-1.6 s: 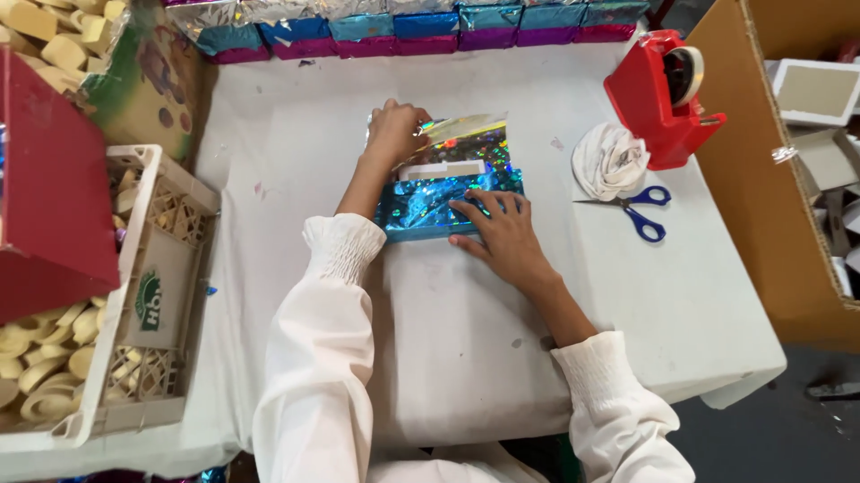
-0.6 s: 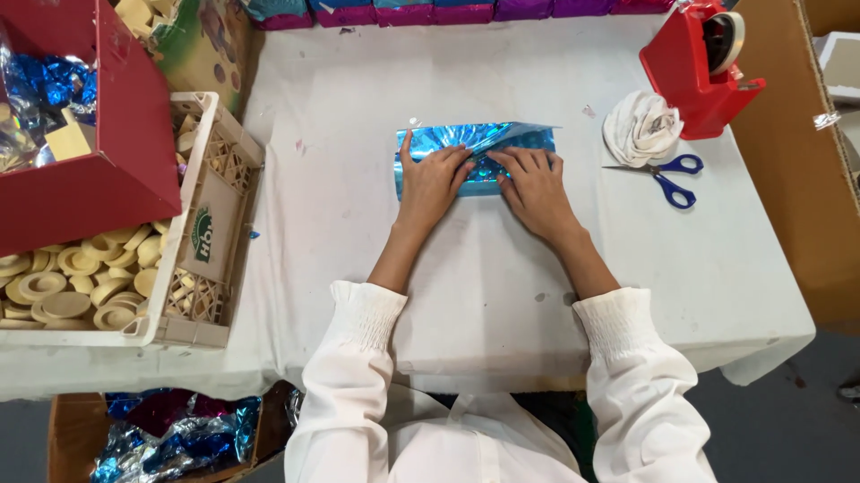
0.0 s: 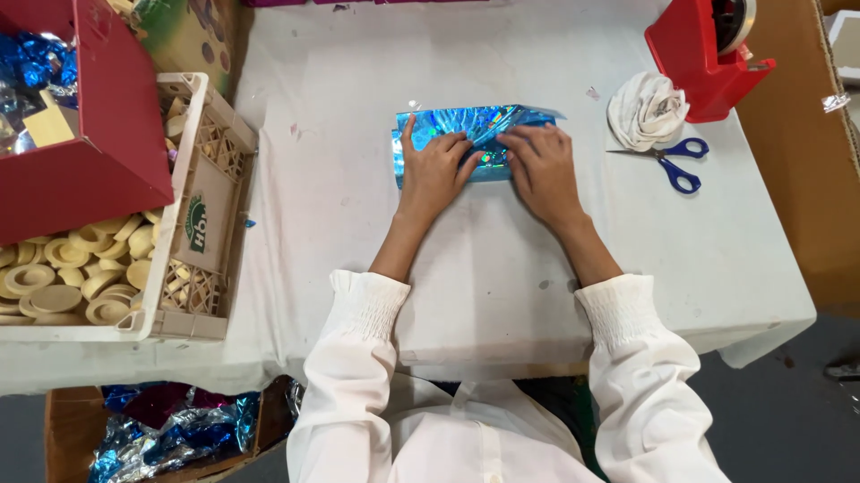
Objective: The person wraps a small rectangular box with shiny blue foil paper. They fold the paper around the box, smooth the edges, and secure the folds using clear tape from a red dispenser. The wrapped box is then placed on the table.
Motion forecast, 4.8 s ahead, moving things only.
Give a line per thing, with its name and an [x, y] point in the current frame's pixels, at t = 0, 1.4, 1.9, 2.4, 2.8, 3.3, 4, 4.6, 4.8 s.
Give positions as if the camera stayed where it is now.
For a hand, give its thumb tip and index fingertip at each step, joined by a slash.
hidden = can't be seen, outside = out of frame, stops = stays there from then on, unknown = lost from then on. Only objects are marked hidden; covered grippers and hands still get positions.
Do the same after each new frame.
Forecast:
left hand: [472, 151]/[469, 143] [468, 151]/[466, 145] [428, 136]/[421, 139] [465, 156]/[464, 137] [464, 155]/[462, 142] [467, 155]/[462, 143] [460, 149]/[457, 147] [465, 153]/[464, 129] [463, 153]/[464, 137]
right hand: [507, 157]/[498, 140] [498, 160]/[491, 142] [497, 161]/[491, 144] [497, 162]/[492, 142] [497, 173]/[476, 155] [493, 167]/[474, 151] [489, 167]/[491, 145] [491, 165]/[492, 141] [489, 169]/[485, 146]

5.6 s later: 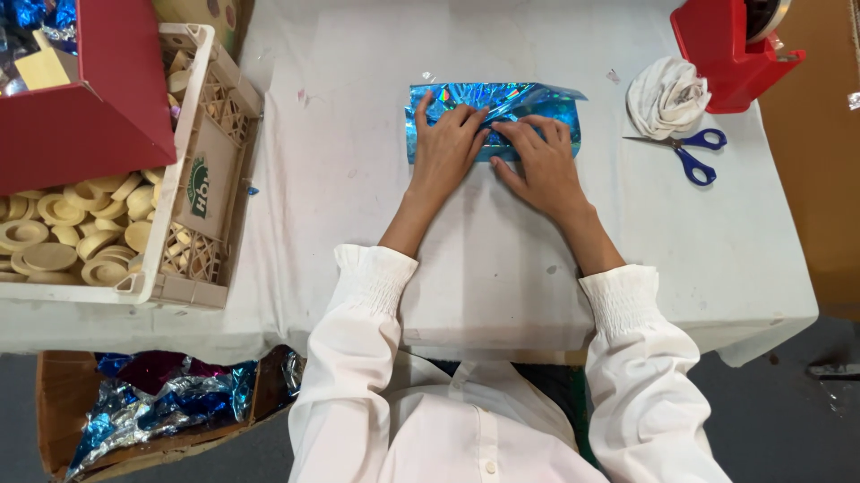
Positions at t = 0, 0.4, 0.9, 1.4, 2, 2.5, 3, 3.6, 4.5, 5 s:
left hand: [488, 131]/[487, 106] [488, 105]/[485, 108] [482, 124]/[481, 129] [483, 129]/[484, 126] [487, 130]/[493, 109] [501, 153]/[501, 128] [498, 158]/[496, 131] stops
right hand: [494, 160]/[496, 124] [489, 164]/[496, 130] [484, 167]/[496, 129] [497, 155]/[503, 118] [503, 146]/[514, 123] [560, 109]/[556, 113] [721, 49]/[728, 45] [781, 36]/[779, 58] [785, 46]/[789, 44] [785, 47]/[791, 41]

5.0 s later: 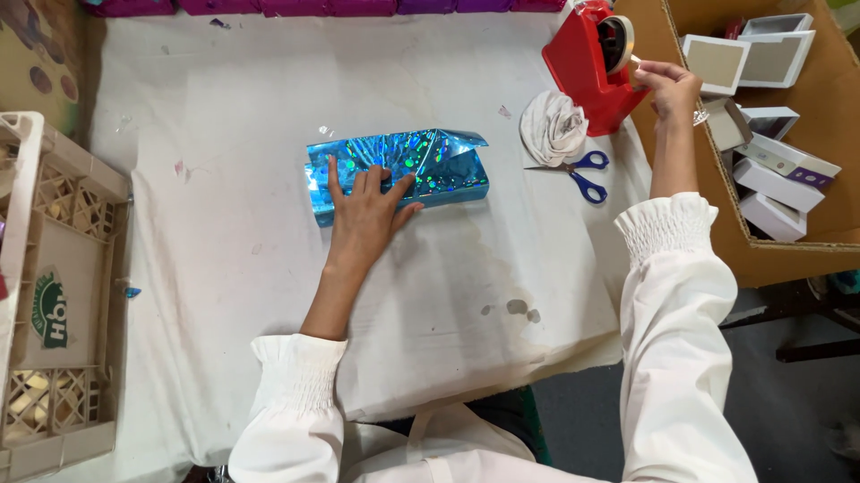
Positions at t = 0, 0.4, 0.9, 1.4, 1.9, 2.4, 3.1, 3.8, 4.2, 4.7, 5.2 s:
strip of clear tape: [634, 60] [634, 61] [640, 65] [641, 74] [637, 82] [642, 93] [638, 92] [648, 131] [471, 141] [427, 174] [425, 173]
right hand: [640, 72]/[643, 66] [641, 69]/[643, 61] [652, 73]/[650, 67] [657, 83]/[657, 77] [641, 97]/[658, 84] [644, 99]/[661, 101] [641, 97]/[667, 101] [646, 125]/[667, 120] [490, 132]/[509, 113] [423, 170]/[433, 144] [423, 170]/[429, 135]

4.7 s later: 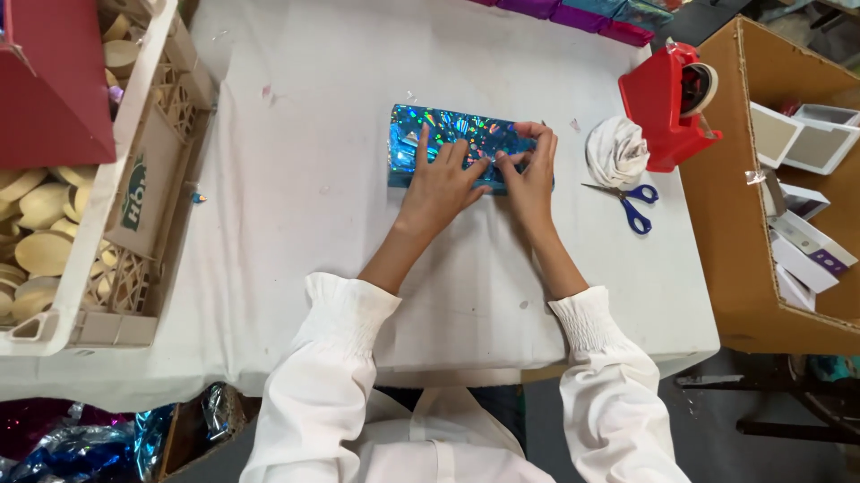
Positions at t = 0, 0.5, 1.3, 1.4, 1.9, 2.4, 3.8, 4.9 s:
left hand: [485, 190]/[484, 161] [486, 190]/[485, 160] [486, 189]/[486, 161] [485, 189]/[484, 162] [479, 186]/[484, 160] [479, 181]/[493, 145] [484, 191]/[481, 162] [492, 196]/[477, 165]
right hand: [501, 153]/[519, 130] [498, 153]/[516, 122] [496, 163]/[517, 130] [498, 166]/[520, 132] [528, 172]/[501, 151] [526, 166]/[506, 153] [736, 130]/[731, 138] [724, 129]/[727, 125]

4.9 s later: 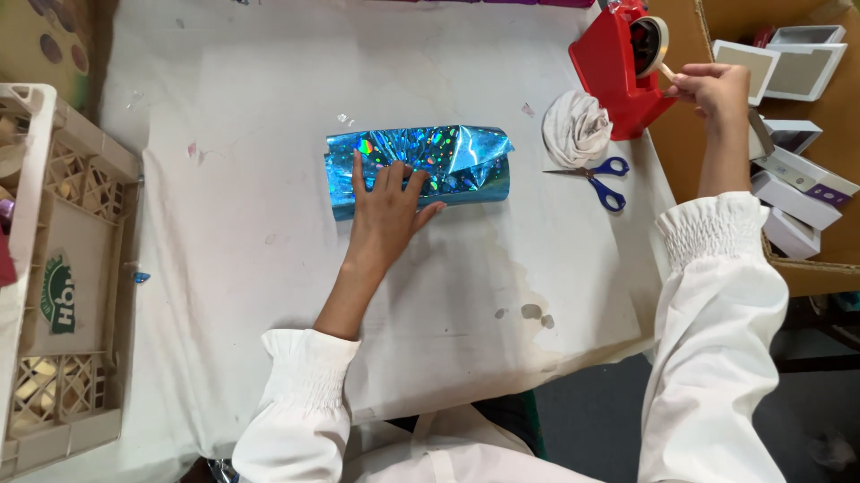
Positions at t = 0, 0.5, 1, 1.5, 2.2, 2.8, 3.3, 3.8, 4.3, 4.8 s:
strip of clear tape: [668, 72] [660, 90] [660, 101] [656, 104] [654, 106] [570, 123] [408, 160] [400, 165] [400, 163] [393, 159]
left hand: [442, 204]/[421, 176] [440, 205]/[421, 175] [438, 206]/[420, 177] [438, 207]/[420, 178] [436, 206]/[420, 177] [422, 194]/[413, 161] [377, 163]/[373, 145] [397, 169]/[386, 169] [397, 168]/[383, 167] [390, 162]/[377, 159]
right hand: [679, 76]/[682, 71] [670, 97]/[689, 93] [662, 102]/[679, 109] [658, 103]/[676, 109] [654, 108]/[677, 113] [575, 114]/[594, 105] [404, 162]/[415, 155] [404, 165]/[417, 150] [406, 160]/[402, 141] [402, 163]/[402, 152]

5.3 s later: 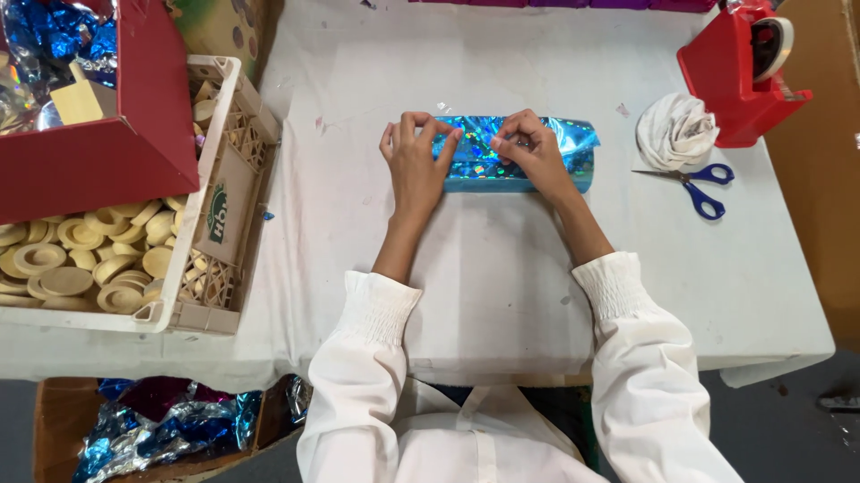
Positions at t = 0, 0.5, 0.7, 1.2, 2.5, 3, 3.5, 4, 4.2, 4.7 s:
small box with shiny blue foil wrapping: [511, 153] [509, 158] [510, 157] [501, 144] [501, 143] [501, 139] [505, 137] [503, 136] [506, 138] [496, 141]
strip of clear tape: [477, 137] [498, 156] [500, 170] hidden [480, 156] [478, 156] hidden hidden hidden hidden
left hand: [463, 135]/[452, 135] [482, 160]/[467, 160] [482, 158]/[467, 161] [482, 160]/[474, 154] [475, 156]/[467, 157] [475, 155]/[467, 147] [476, 156]/[467, 146] [494, 166]/[482, 147] [495, 186]/[487, 160] [452, 157]/[458, 136]
right hand: [493, 143]/[501, 141] [512, 151]/[527, 126] [521, 182]/[529, 138] [553, 129]/[559, 107] [488, 153]/[502, 153] [482, 155]/[505, 155] [492, 165]/[513, 164] [545, 110]/[551, 129] [543, 118]/[549, 128] [498, 149]/[519, 160]

